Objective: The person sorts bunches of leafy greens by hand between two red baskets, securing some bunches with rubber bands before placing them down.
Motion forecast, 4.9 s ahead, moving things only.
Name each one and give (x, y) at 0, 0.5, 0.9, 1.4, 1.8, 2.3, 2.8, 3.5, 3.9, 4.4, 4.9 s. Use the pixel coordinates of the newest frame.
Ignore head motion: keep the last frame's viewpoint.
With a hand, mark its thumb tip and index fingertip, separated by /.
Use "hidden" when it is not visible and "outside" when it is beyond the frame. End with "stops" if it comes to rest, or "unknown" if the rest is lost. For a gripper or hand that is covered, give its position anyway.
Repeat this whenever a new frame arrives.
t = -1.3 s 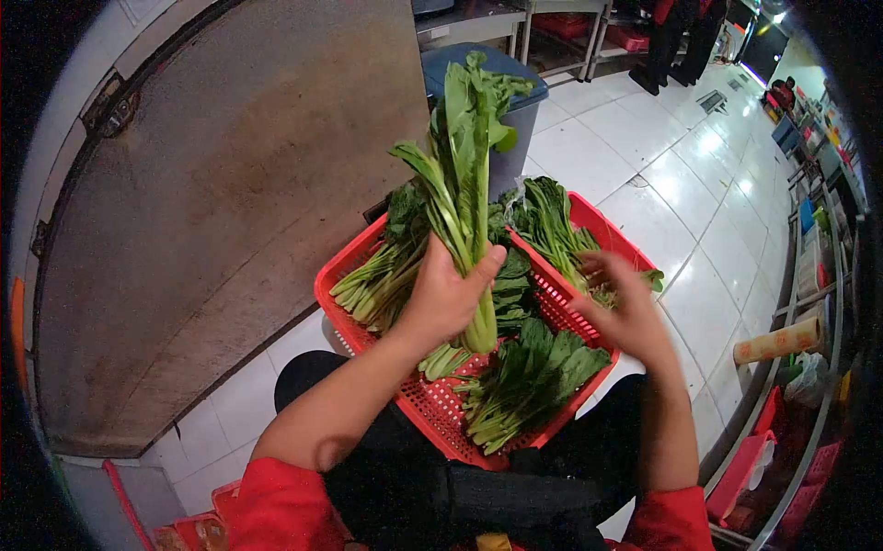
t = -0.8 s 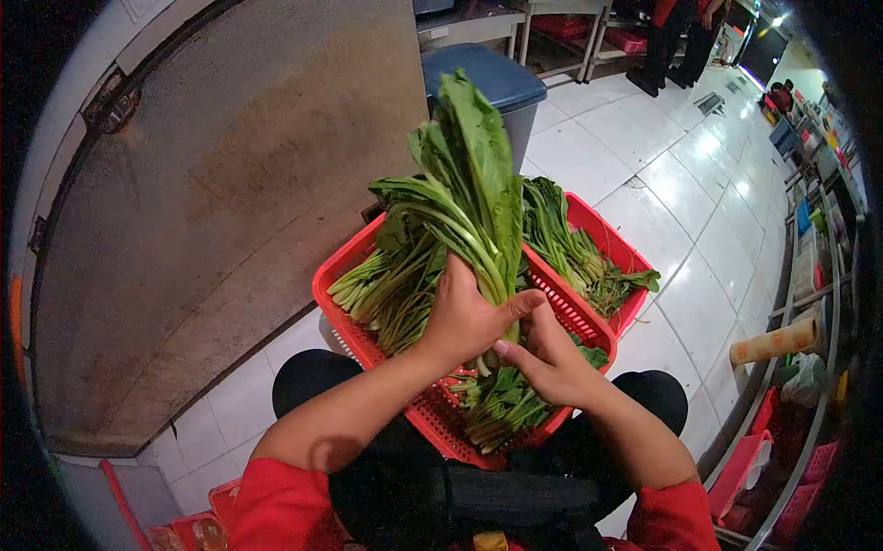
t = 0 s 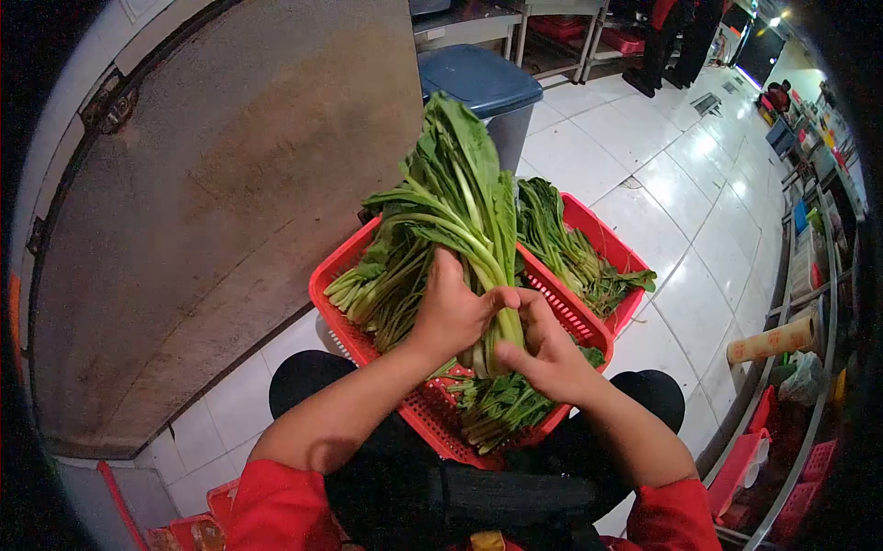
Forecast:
bunch of leafy greens with curved pale stalks: (472, 248) (510, 250) (567, 212) (701, 175) (714, 199) (699, 193) (689, 193) (673, 187) (578, 218) (560, 229) (546, 242)
bunch of broad-leaved greens: (472, 193) (488, 202) (492, 237) (500, 291) (481, 228) (407, 228) (410, 227) (428, 210) (413, 229) stops
left hand: (527, 296)/(470, 228) (518, 282)/(500, 231) (498, 278)/(495, 257) (467, 319)/(479, 299) (440, 263)/(447, 229) (372, 277)/(374, 252) (367, 276)/(360, 257) (433, 233)/(420, 226) (592, 259)/(592, 243) (566, 258)/(565, 244) (565, 276)/(557, 254)
right hand: (495, 345)/(501, 293) (528, 332)/(528, 279) (575, 302)/(578, 249) (705, 247)/(700, 223) (727, 240)/(715, 228) (715, 242)/(702, 230) (703, 248)/(694, 231) (688, 263)/(689, 231) (570, 294)/(581, 252) (574, 275)/(570, 250) (577, 277)/(562, 267)

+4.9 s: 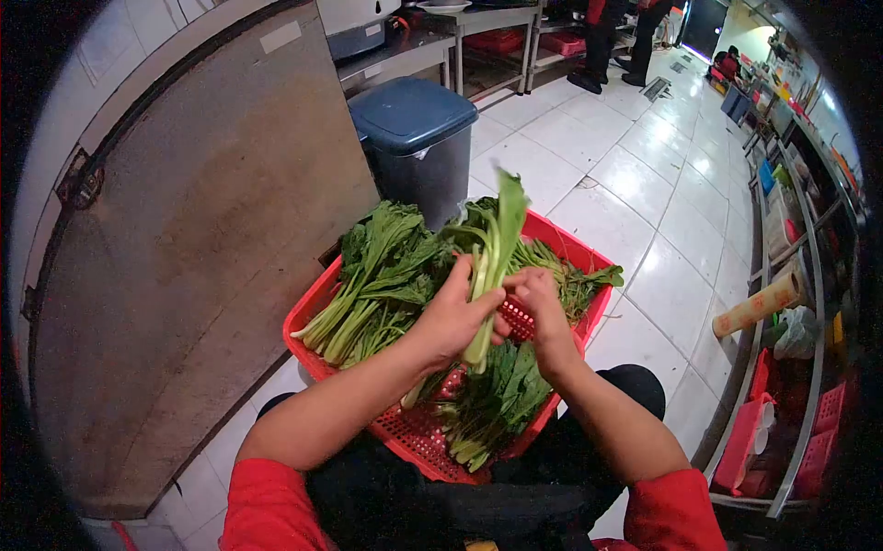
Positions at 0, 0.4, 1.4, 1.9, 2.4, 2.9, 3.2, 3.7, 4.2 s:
bunch of leafy greens with curved pale stalks: (494, 259) (571, 267) (531, 300) (365, 253) (381, 266) stops
left hand: (503, 291)/(495, 271) (494, 341)/(526, 287) (455, 365)/(449, 342) (324, 314)/(317, 299) (344, 317)/(333, 275) (388, 329)/(375, 297) (383, 351)/(378, 319) (380, 351)/(375, 324) (387, 348)/(386, 318)
right hand: (514, 290)/(502, 282) (598, 238)/(561, 234) (563, 236)/(570, 214) (379, 201)/(386, 196) (499, 287)/(496, 276) (433, 298)/(421, 286) (493, 363)/(488, 353) (440, 407)/(434, 399) (443, 373)/(438, 370)

